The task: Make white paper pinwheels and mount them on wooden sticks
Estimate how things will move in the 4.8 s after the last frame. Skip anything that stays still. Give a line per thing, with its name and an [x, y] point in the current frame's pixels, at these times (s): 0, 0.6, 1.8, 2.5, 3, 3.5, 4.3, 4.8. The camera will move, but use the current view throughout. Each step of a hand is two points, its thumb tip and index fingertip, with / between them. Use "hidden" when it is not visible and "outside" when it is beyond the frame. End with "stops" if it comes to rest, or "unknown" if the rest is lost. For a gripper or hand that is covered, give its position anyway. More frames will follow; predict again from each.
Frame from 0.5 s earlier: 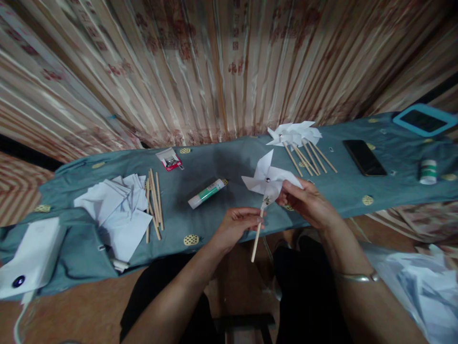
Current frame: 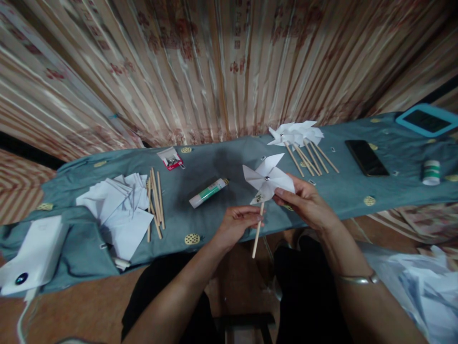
white paper pinwheel on a wooden stick: [266, 185] [263, 184] [261, 182] [264, 183] [258, 178] stops
left hand: [269, 216]/[265, 213] [267, 215]/[263, 211] [263, 212]/[261, 208] [267, 214]/[263, 210] [261, 209]/[259, 205] stops
right hand: [274, 191]/[273, 188] [280, 184]/[277, 183] [268, 197]/[275, 210] [286, 182]/[290, 183] [273, 188]/[277, 192] [264, 190]/[268, 196] [282, 175]/[285, 181] [274, 180]/[278, 182]

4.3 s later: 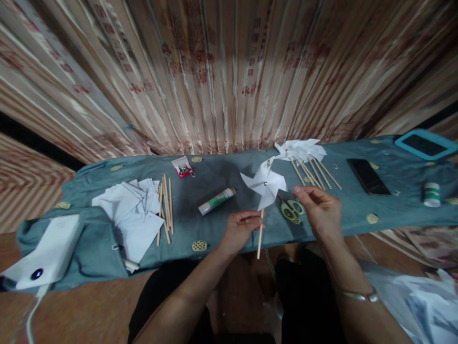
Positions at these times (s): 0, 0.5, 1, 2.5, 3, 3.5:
white paper pinwheel on a wooden stick: [265, 190] [265, 191] [259, 186] [336, 150] [330, 153] [323, 155]
right hand: [290, 188]/[292, 194] [282, 193]/[285, 195] [270, 200]/[271, 203] [344, 172]/[349, 175] unknown

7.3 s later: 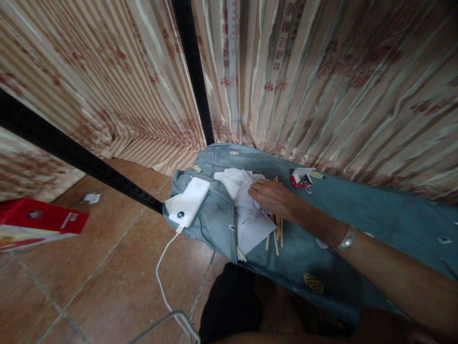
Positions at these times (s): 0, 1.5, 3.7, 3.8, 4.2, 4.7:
white paper square: hidden [247, 191] [255, 189] [266, 189] [350, 212] [415, 281]
right hand: [255, 196]/[253, 199] [259, 195]/[252, 192] [283, 191]/[277, 195] [296, 191]/[288, 189] [410, 237]/[394, 226] outside

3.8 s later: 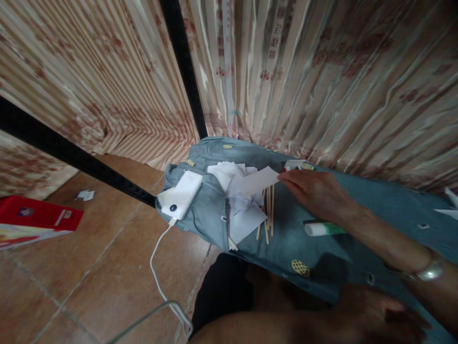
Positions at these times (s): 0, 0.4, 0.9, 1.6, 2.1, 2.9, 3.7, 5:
white paper square: [256, 181] [335, 201] [393, 264] [410, 281] [404, 274] [391, 272] [393, 273] [410, 278]
left hand: [415, 337]/[419, 325] [402, 302]/[403, 293] [368, 271]/[378, 251] [405, 297]/[403, 287] [410, 319]/[432, 305] [394, 332]/[406, 299] [384, 329]/[400, 299] [374, 302]/[391, 277]
right hand: [285, 181]/[277, 180] [388, 222]/[374, 212] [454, 297]/[438, 285] [442, 311]/[428, 304] [420, 283]/[413, 283] [416, 276]/[412, 282] [419, 291]/[416, 274] [438, 300]/[432, 301]

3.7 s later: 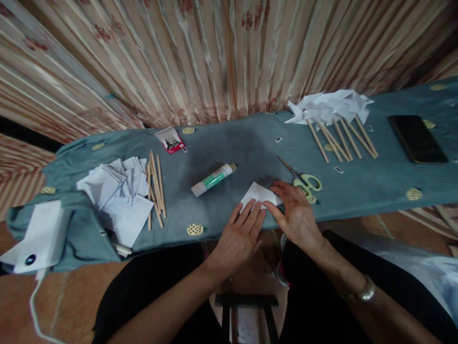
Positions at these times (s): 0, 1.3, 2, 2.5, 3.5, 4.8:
white paper square: [258, 197] [258, 197] [260, 191] [273, 192] [251, 214] [250, 203]
left hand: [263, 239]/[265, 213] [242, 230]/[244, 205] [257, 207]/[258, 203] [263, 208]/[266, 203] [244, 230]/[249, 225] [239, 216]/[244, 203]
right hand: [268, 202]/[269, 189] [274, 202]/[276, 203] [267, 212]/[264, 195] [286, 207]/[283, 188] [268, 231]/[259, 226] [261, 202]/[265, 207]

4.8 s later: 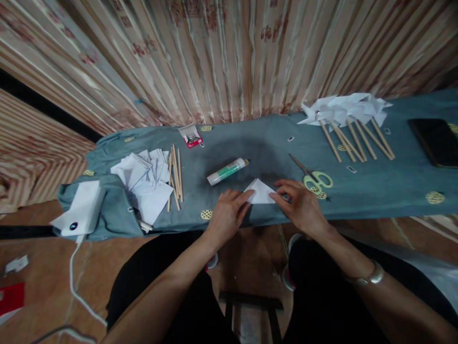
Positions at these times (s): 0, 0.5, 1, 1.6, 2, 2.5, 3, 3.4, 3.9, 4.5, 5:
white paper square: [260, 193] [258, 193] [257, 192] [258, 191] [257, 190] [258, 190] [260, 192] [258, 192] [259, 178] [259, 169] [253, 153]
left hand: [249, 204]/[254, 193] [247, 202]/[252, 195] [245, 200]/[250, 193] [251, 204]/[254, 190] [267, 226]/[266, 200] unknown
right hand: [271, 193]/[274, 199] [270, 191]/[275, 196] [268, 189]/[274, 193] [267, 187]/[273, 193] [268, 187]/[273, 192] [268, 187]/[272, 192] [285, 193]/[287, 197] [286, 194]/[283, 193] [285, 191]/[282, 189] [314, 171]/[315, 162] [314, 184]/[315, 178]

